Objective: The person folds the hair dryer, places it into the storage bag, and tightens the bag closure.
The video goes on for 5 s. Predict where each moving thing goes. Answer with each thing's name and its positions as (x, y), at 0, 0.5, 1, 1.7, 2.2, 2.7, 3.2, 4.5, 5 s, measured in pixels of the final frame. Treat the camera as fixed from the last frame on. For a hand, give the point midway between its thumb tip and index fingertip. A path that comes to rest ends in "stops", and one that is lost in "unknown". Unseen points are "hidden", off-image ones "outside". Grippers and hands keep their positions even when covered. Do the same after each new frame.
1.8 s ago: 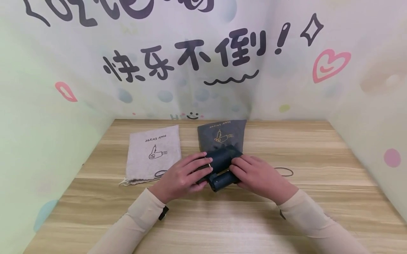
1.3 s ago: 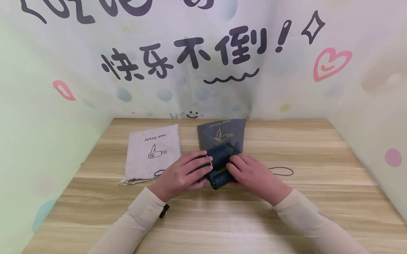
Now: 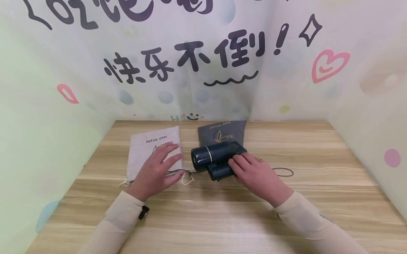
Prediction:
dark teal folding hair dryer: (218, 159) (218, 160) (218, 161) (219, 159) (216, 161) (211, 161) (206, 161) (196, 163) (192, 160)
left hand: (183, 164) (153, 176) (148, 170) (151, 167) (155, 165) (159, 161) (167, 158) (175, 156) (174, 155)
right hand: (231, 167) (230, 168) (231, 169) (232, 167) (227, 169) (223, 169) (217, 170) (199, 171) (192, 168)

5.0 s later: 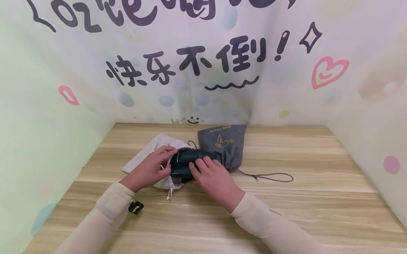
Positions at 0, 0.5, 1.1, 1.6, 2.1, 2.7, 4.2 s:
dark teal folding hair dryer: (192, 163) (187, 161) (182, 165) (185, 168) (185, 168) (181, 166) (179, 174)
left hand: (174, 158) (171, 159) (172, 161) (173, 162) (175, 162) (174, 162) (175, 166)
right hand: (192, 171) (188, 166) (185, 175) (198, 182) (196, 186) (187, 181) (189, 162)

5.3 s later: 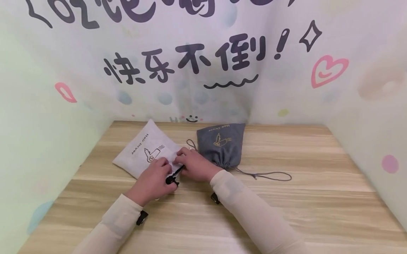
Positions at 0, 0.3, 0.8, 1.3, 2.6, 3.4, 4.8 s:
dark teal folding hair dryer: (173, 176) (168, 177) (159, 177) (157, 174) hidden (159, 171) (168, 166)
light gray drawstring bag: (149, 154) (152, 150) (159, 146) (164, 146) (165, 148) stops
left hand: (171, 180) (167, 180) (159, 177) (157, 174) (154, 166) (149, 165) (142, 170)
right hand: (177, 167) (176, 169) (170, 171) (177, 165) (182, 169) (182, 168) (187, 165)

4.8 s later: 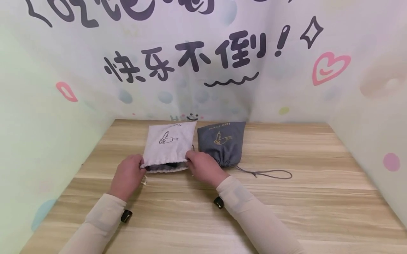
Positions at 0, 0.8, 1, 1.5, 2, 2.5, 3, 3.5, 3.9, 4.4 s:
left hand: (143, 168) (139, 176) (140, 176) (137, 172) (139, 174) (129, 176) (116, 171) (108, 170) (105, 173) (96, 175)
right hand: (187, 164) (192, 167) (191, 167) (195, 164) (199, 164) (210, 160) (223, 155) (231, 156) (237, 156) (249, 156)

